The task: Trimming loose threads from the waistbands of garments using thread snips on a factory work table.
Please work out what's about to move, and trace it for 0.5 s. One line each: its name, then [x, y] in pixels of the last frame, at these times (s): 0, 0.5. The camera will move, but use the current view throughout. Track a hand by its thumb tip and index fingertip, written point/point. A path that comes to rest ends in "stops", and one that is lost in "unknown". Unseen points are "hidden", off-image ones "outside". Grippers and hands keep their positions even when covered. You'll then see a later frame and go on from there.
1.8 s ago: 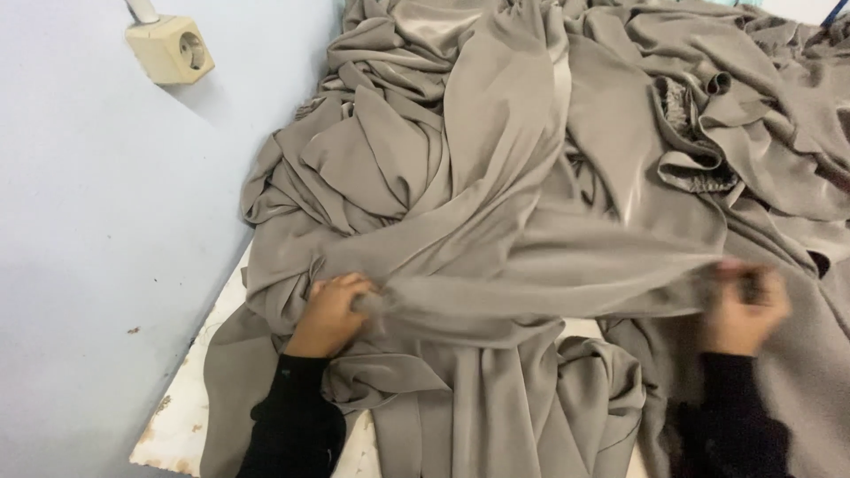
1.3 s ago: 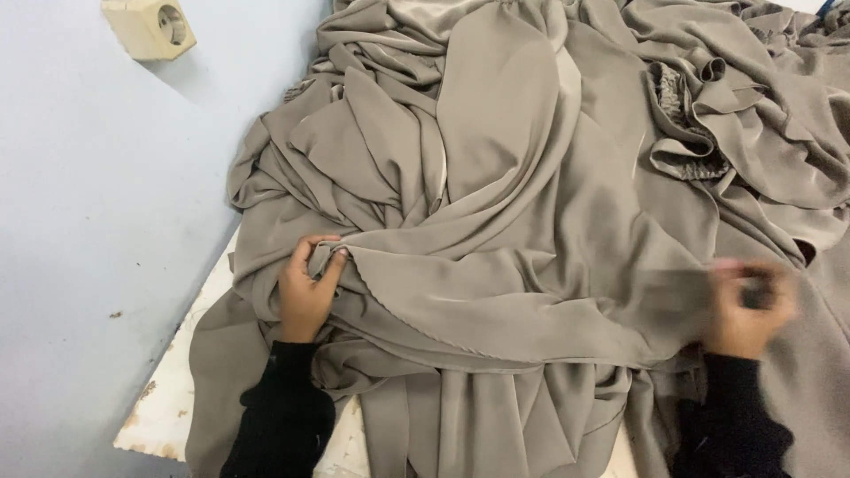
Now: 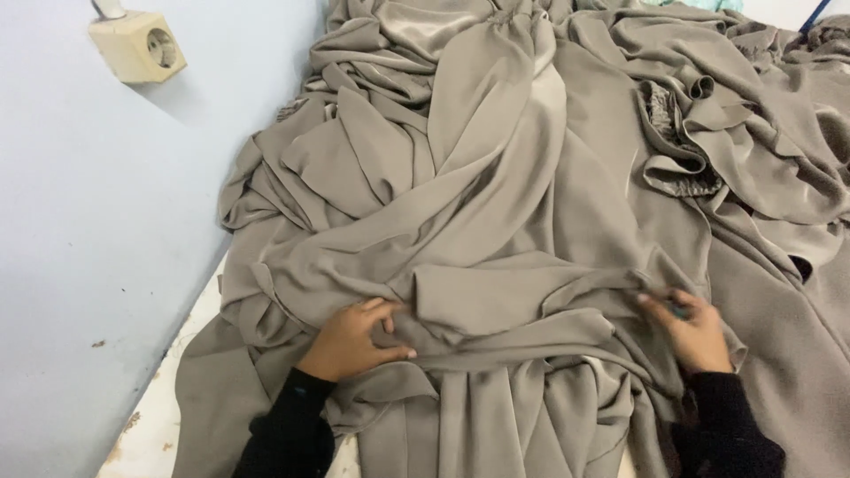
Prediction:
teal thread snips: [679, 309] [625, 325]
left hand: [408, 344]/[404, 311] [402, 343]/[405, 330]
right hand: [644, 300]/[652, 292] [590, 312]/[594, 289]

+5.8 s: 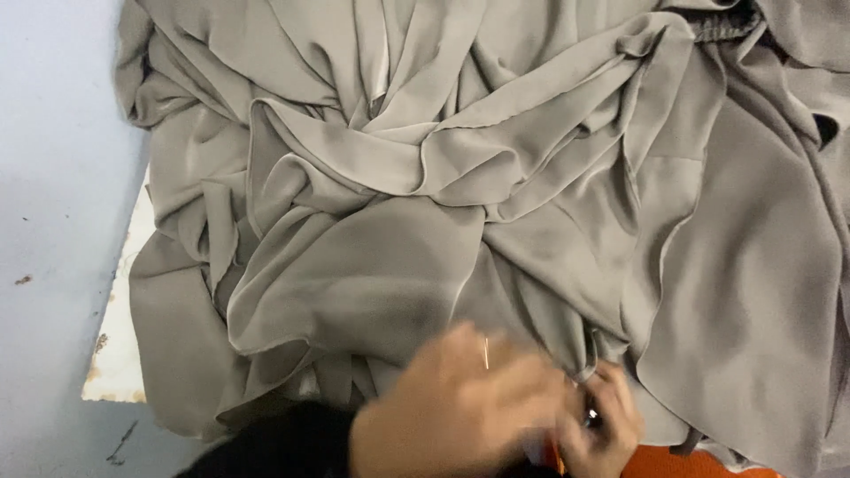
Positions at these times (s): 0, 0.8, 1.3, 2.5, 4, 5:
taupe satin garment: [432, 266] [336, 193] [420, 261] [417, 188] [409, 139] [403, 144]
teal thread snips: [591, 414] [389, 310] hidden [580, 162] [568, 201] [538, 205]
left hand: [553, 394]/[545, 405] [483, 195]/[537, 206] [217, 211]/[221, 199] [451, 128]/[461, 81] [472, 159]/[458, 196] [431, 152]/[423, 205]
right hand: [563, 396]/[573, 373] [371, 321]/[363, 280] outside [539, 172]/[559, 137] [500, 206]/[511, 173] [501, 209]/[529, 185]

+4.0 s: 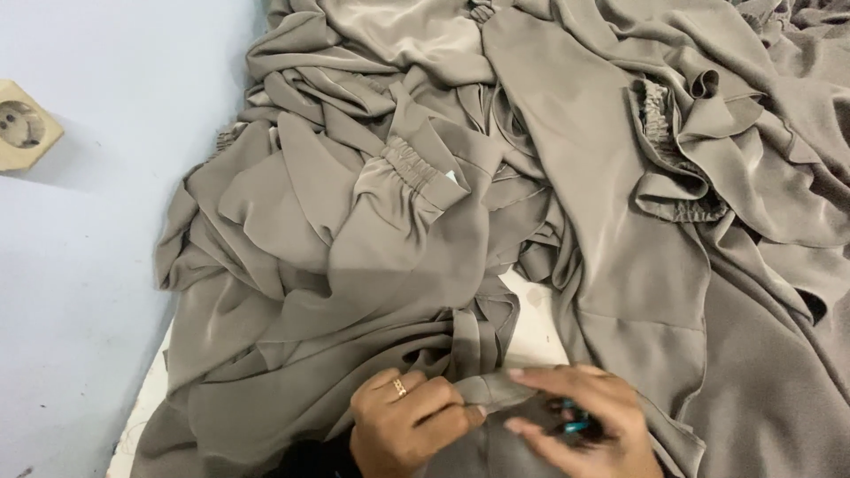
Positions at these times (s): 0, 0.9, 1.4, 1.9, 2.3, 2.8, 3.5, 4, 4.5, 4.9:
taupe satin garment: [418, 352] [413, 354] [411, 347] [410, 352] [415, 352] [410, 359] [411, 373] [413, 375] stops
teal thread snips: [574, 422] [544, 417] [529, 424] [533, 427] [562, 436] [604, 448] [551, 416] [549, 434] [546, 434] outside
left hand: [478, 381]/[466, 418] [440, 370]/[432, 428] [424, 391]/[430, 423] [441, 377]/[436, 424] [470, 408]/[436, 422] [448, 391]/[431, 439] [460, 416]/[476, 437] [459, 423]/[471, 442] [448, 456]/[460, 449] [447, 454]/[448, 468]
right hand: [507, 419]/[516, 387] [508, 420]/[534, 393] [498, 417]/[519, 405] [499, 424]/[528, 407] [513, 469]/[521, 472] [534, 435]/[537, 409] [536, 422]/[551, 399] [534, 441]/[541, 417] [527, 444]/[537, 414] outside/[498, 428]

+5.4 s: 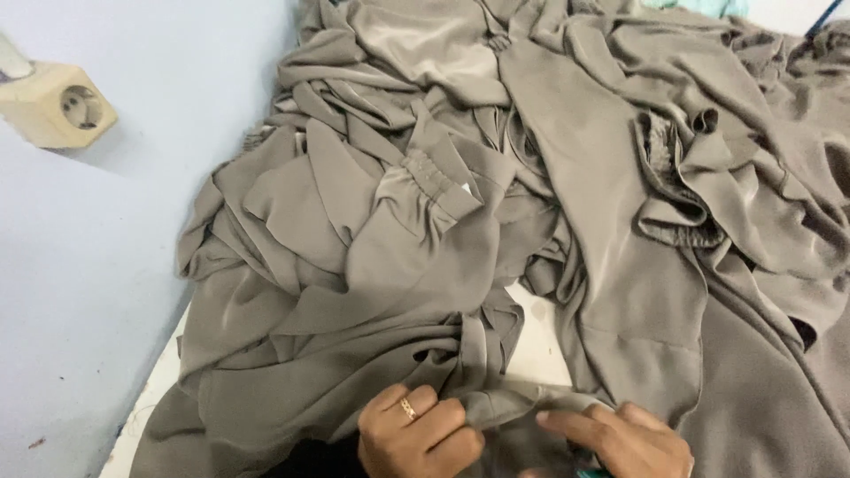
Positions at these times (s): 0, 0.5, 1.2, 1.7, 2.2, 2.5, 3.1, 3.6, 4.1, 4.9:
taupe satin garment: [432, 361] [474, 397] [480, 385] [461, 456] [466, 459] [466, 468] [464, 470] [490, 410] [501, 396] [504, 407]
teal thread snips: [650, 417] [706, 369] [776, 381] [670, 421] [550, 433] [543, 431] [535, 426] [688, 386] [798, 358] [685, 379]
left hand: [448, 406]/[453, 447] [418, 408]/[385, 396] [310, 296]/[314, 297] [508, 438]/[510, 381] [504, 426]/[510, 332] [499, 431]/[508, 334] [496, 432]/[507, 334] [403, 435]/[355, 411] [437, 382]/[447, 377] [403, 434]/[393, 432]
right hand: [527, 447]/[544, 421] [662, 362]/[667, 369] [703, 349]/[701, 346] [604, 415]/[601, 416] [543, 436]/[552, 409] [546, 431]/[553, 409] [544, 427]/[550, 406] [825, 351]/[829, 341] [735, 338]/[735, 325] outside

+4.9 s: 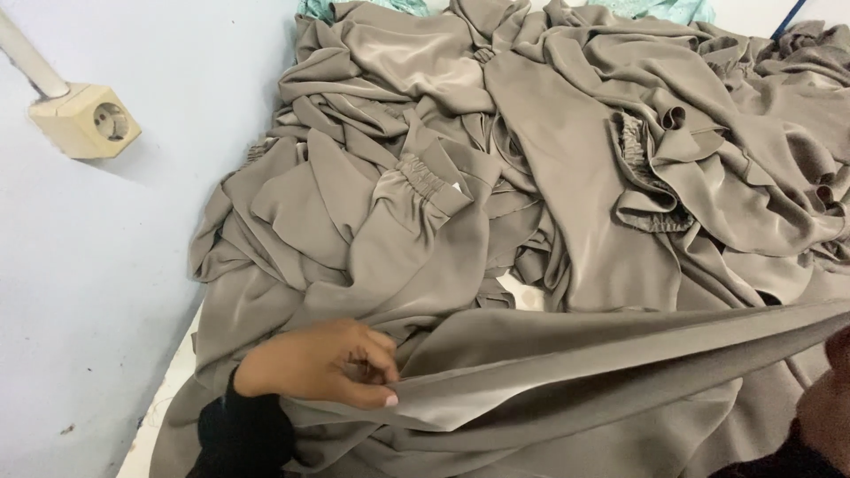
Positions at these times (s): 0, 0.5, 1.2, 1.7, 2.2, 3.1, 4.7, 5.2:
taupe satin garment: [491, 385] [474, 393] [431, 418] [389, 448] [399, 420] [492, 447] [413, 473] [444, 446]
teal thread snips: [651, 349] [587, 364] [569, 408] hidden hidden outside hidden [493, 325]
left hand: [396, 402]/[388, 403] [462, 371]/[475, 350] [314, 277]/[334, 281] outside outside [386, 386]/[414, 382] outside [438, 352]/[434, 301]
right hand: [826, 327]/[840, 304] [551, 367]/[553, 310] [513, 419]/[518, 387] [768, 397]/[759, 399] [770, 387]/[785, 342] outside outside/[614, 475] [468, 331]/[487, 341]

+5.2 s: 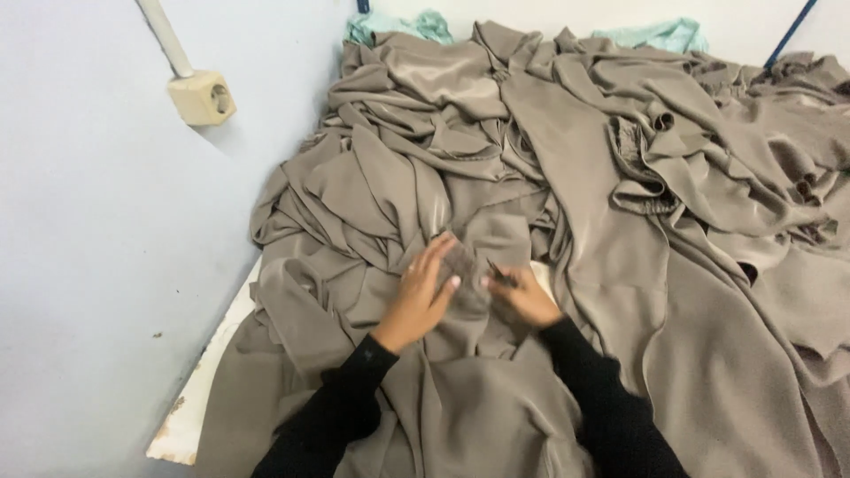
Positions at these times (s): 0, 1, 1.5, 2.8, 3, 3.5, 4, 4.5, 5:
taupe satin garment: [458, 365] [485, 397] [475, 392] [476, 396] [476, 399] [479, 400] [492, 386] [473, 400] [474, 400]
teal thread snips: [502, 276] [543, 357] [534, 355] [527, 356] [522, 357] [520, 355] [515, 395] [517, 367] [509, 360]
left hand: [457, 279]/[454, 242] [501, 382]/[478, 366] [478, 348]/[466, 320] [487, 361]/[474, 325] [486, 361]/[475, 326] [487, 362]/[476, 326] [479, 356]/[475, 389] [469, 341]/[478, 358] [479, 347]/[485, 359]
right hand: [480, 281]/[497, 290] [524, 355]/[517, 363] [511, 362]/[522, 342] [510, 363]/[515, 345] [511, 358]/[517, 353] [510, 359]/[517, 352] [527, 356]/[529, 365] [503, 371]/[508, 358] [505, 364]/[517, 355]

